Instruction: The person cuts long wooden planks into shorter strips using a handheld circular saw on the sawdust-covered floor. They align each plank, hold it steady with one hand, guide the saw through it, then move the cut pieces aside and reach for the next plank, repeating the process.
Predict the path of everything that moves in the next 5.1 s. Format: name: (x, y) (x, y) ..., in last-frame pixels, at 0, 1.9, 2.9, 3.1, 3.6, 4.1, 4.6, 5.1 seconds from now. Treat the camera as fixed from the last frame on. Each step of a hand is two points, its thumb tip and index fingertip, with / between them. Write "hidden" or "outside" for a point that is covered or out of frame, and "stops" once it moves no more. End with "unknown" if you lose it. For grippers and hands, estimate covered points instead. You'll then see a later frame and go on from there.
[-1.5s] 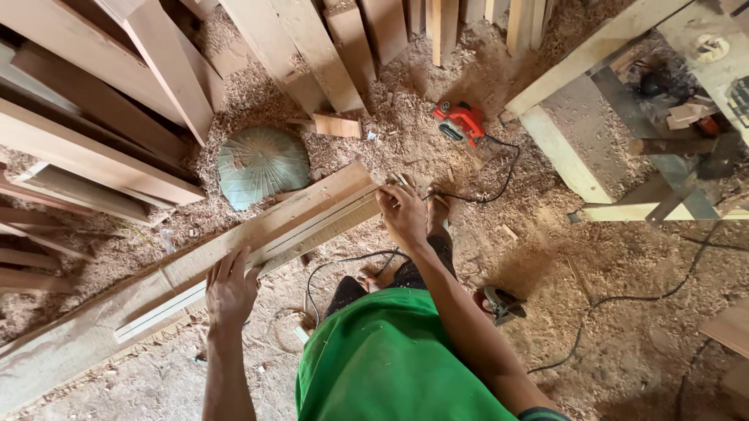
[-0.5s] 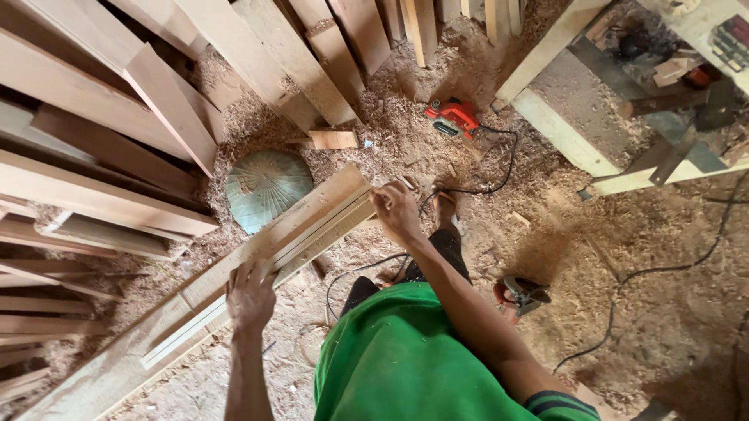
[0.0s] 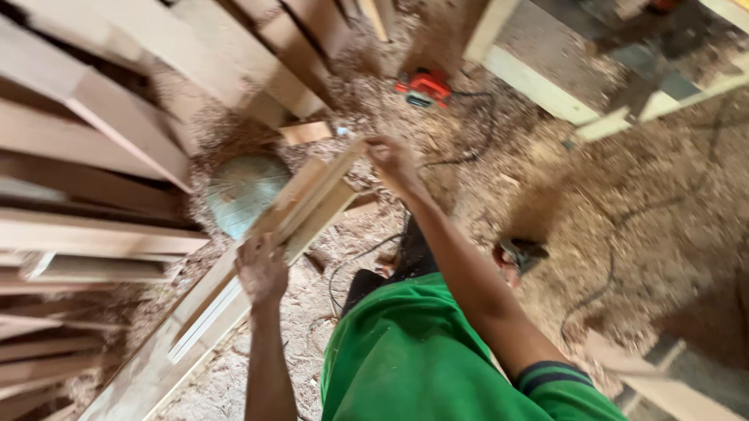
bundle of thin wooden strips: (274, 243) (257, 227) (247, 258) (248, 260) (264, 248) (263, 246) (259, 240) (245, 256)
handheld circular saw: (518, 257) (546, 273) (372, 208) (356, 210) (353, 215) (344, 214) (331, 201) (325, 194)
left hand: (280, 250)/(269, 239) (267, 274)/(228, 266) (269, 249)/(262, 230) (267, 252)/(260, 233) (266, 253)/(255, 237) (259, 257)/(250, 240) (260, 253)/(250, 235) (266, 257)/(250, 234)
right hand: (364, 147)/(364, 141) (515, 284)/(513, 269) (373, 257)/(370, 218) (347, 265)/(348, 230) (325, 278)/(329, 239) (315, 278)/(318, 241) (303, 267)/(305, 231) (305, 250)/(304, 221)

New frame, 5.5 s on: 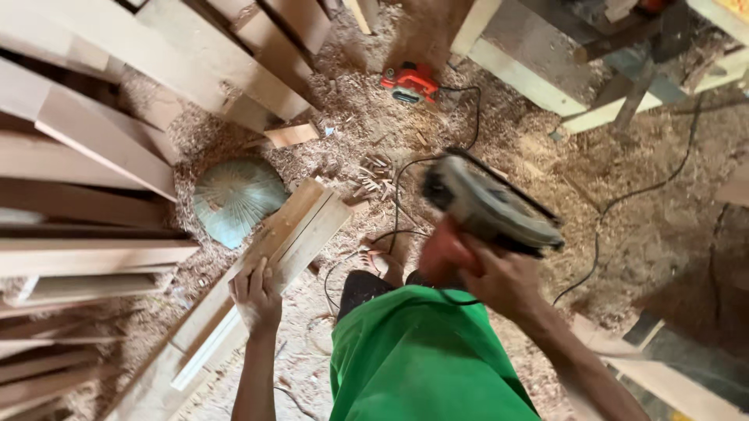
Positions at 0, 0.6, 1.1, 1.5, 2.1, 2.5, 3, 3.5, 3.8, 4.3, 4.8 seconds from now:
bundle of thin wooden strips: (258, 287) (177, 294) (266, 272) (271, 273) (284, 251) (286, 251) (283, 254) (283, 253) (280, 256) (274, 265) (262, 271)
handheld circular saw: (482, 220) (551, 250) (540, 240) (506, 239) (403, 234) (381, 228) (374, 224) (369, 222) (363, 220) (353, 206) (523, 227)
left hand: (267, 270)/(263, 258) (151, 303)/(150, 302) (243, 298)/(256, 315) (276, 276)/(257, 259) (290, 250)/(278, 237) (289, 252)/(277, 241) (288, 256)/(275, 244) (287, 260)/(273, 247) (285, 262)/(271, 249) (291, 263)/(273, 245) (327, 258)/(294, 234)
right hand: (462, 264)/(460, 238) (526, 301)/(517, 272) (524, 294)/(507, 264) (498, 270)/(498, 243) (389, 271)/(391, 246) (355, 276)/(355, 248) (344, 286)/(347, 251) (341, 290)/(344, 253) (335, 291)/(338, 250) (331, 274)/(329, 233) (495, 278)/(478, 249)

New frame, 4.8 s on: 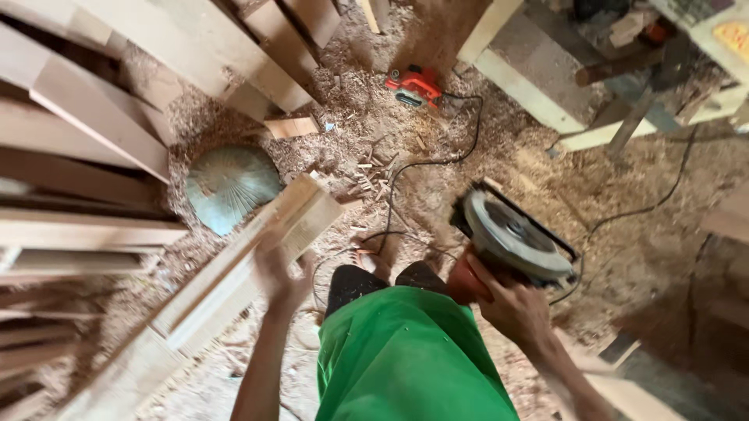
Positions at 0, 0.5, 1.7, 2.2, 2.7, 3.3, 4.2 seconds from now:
bundle of thin wooden strips: (249, 263) (247, 274) (232, 270) (189, 292) (242, 278) (230, 280) (249, 295)
handheld circular saw: (510, 243) (557, 277) (533, 300) (498, 264) (484, 266) stops
left hand: (315, 255)/(284, 229) (537, 309)/(592, 290) (283, 286)/(219, 258) (263, 326)/(189, 299) (289, 298)/(227, 276) (303, 250)/(261, 226) (283, 283)/(245, 315)
right hand: (479, 289)/(465, 260) (520, 338)/(516, 320) (499, 272)/(500, 275) (459, 267)/(473, 240) (441, 281)/(448, 273) (420, 209)/(425, 196) (394, 98)/(407, 91)

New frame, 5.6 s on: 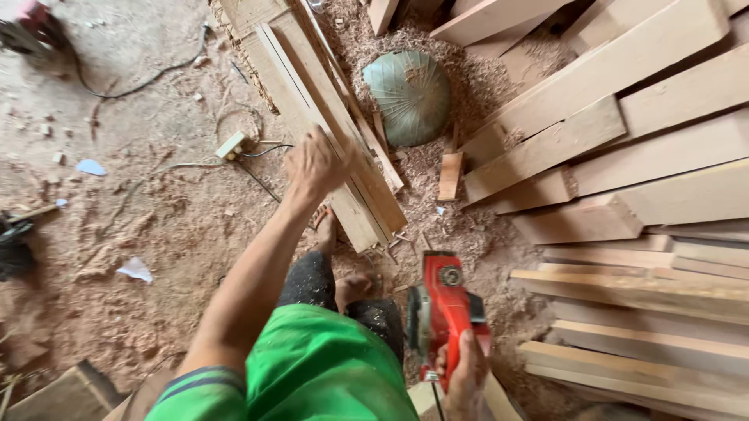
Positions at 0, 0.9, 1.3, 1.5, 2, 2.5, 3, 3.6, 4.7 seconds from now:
bundle of thin wooden strips: (324, 131) (334, 141) (328, 132) (334, 139) (330, 140) (330, 136) (339, 145) (335, 139) (332, 132)
red electric planer: (447, 316) (464, 290) (460, 294) (465, 298) (433, 297) (401, 254) (440, 308) (420, 277) (415, 271)
left hand: (349, 145)/(319, 138) (339, 133)/(301, 113) (332, 112)/(297, 92) (336, 121)/(301, 103) (329, 107)/(298, 96) (333, 111)/(306, 100) (334, 114)/(311, 103) (332, 109)/(306, 97) (328, 109)/(304, 99)
right hand: (470, 332)/(451, 339) (491, 318)/(469, 320) (487, 321)/(466, 327) (489, 325)/(468, 330) (450, 328)/(435, 324) (404, 283)/(399, 291) (445, 336)/(433, 335) (416, 300)/(408, 304) (413, 298)/(407, 302)

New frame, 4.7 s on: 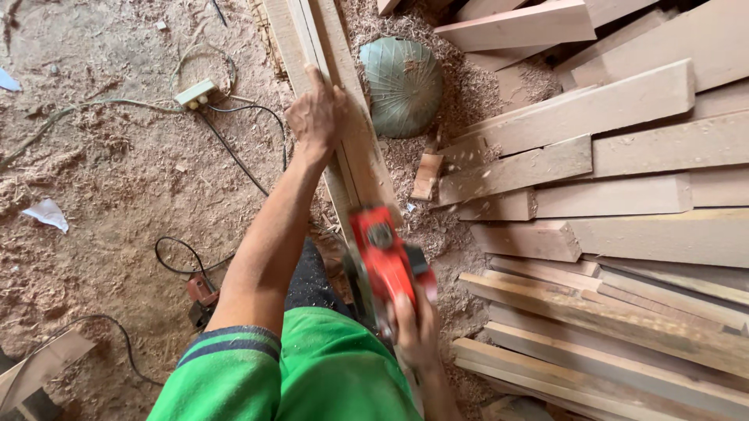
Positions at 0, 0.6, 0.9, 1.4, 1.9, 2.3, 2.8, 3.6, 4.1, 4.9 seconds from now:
bundle of thin wooden strips: (331, 108) (325, 110) (326, 112) (300, 99) (308, 94) (308, 99) (313, 102) (312, 102) (316, 107) (314, 101)
red electric planer: (387, 263) (396, 256) (455, 334) (469, 375) (455, 355) (454, 352) (449, 341) (379, 280) (381, 283) (366, 233)
left hand: (332, 82)/(309, 65) (329, 84)/(308, 71) (328, 85)/(302, 65) (300, 61)/(302, 68) (324, 90)/(301, 72) (311, 88)/(289, 80) (318, 97)/(300, 89) (319, 79)/(282, 42) stops
right hand: (401, 296)/(391, 298) (422, 291)/(409, 286) (471, 347)/(461, 345) (506, 390)/(492, 380) (486, 365)/(472, 358) (483, 359)/(468, 354) (473, 349)/(461, 345) (392, 304)/(385, 303) (396, 308)/(386, 312) (386, 268)/(372, 261)

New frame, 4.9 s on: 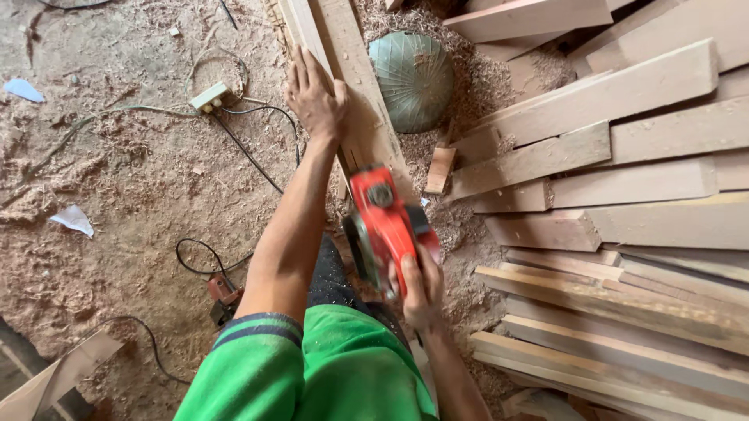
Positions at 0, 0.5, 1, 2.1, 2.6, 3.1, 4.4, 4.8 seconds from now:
bundle of thin wooden strips: (330, 99) (327, 109) (308, 110) (318, 101) (317, 103) (304, 111) (351, 115) (347, 117)
red electric planer: (389, 228) (467, 324) (507, 367) (389, 273) (410, 265) (500, 372) (476, 345) (472, 340)
left hand: (335, 78)/(300, 43) (329, 74)/(305, 46) (292, 63)/(293, 55) (320, 81)/(290, 44) (314, 78)/(289, 48) (292, 55)/(289, 55) (345, 140)/(382, 155) (347, 148)/(381, 152)
right hand: (410, 262)/(395, 255) (498, 345)/(486, 338) (534, 390)/(524, 381) (400, 308)/(407, 292) (430, 298)/(423, 288) (528, 391)/(520, 381) (506, 355)/(494, 347) (500, 348)/(487, 341)

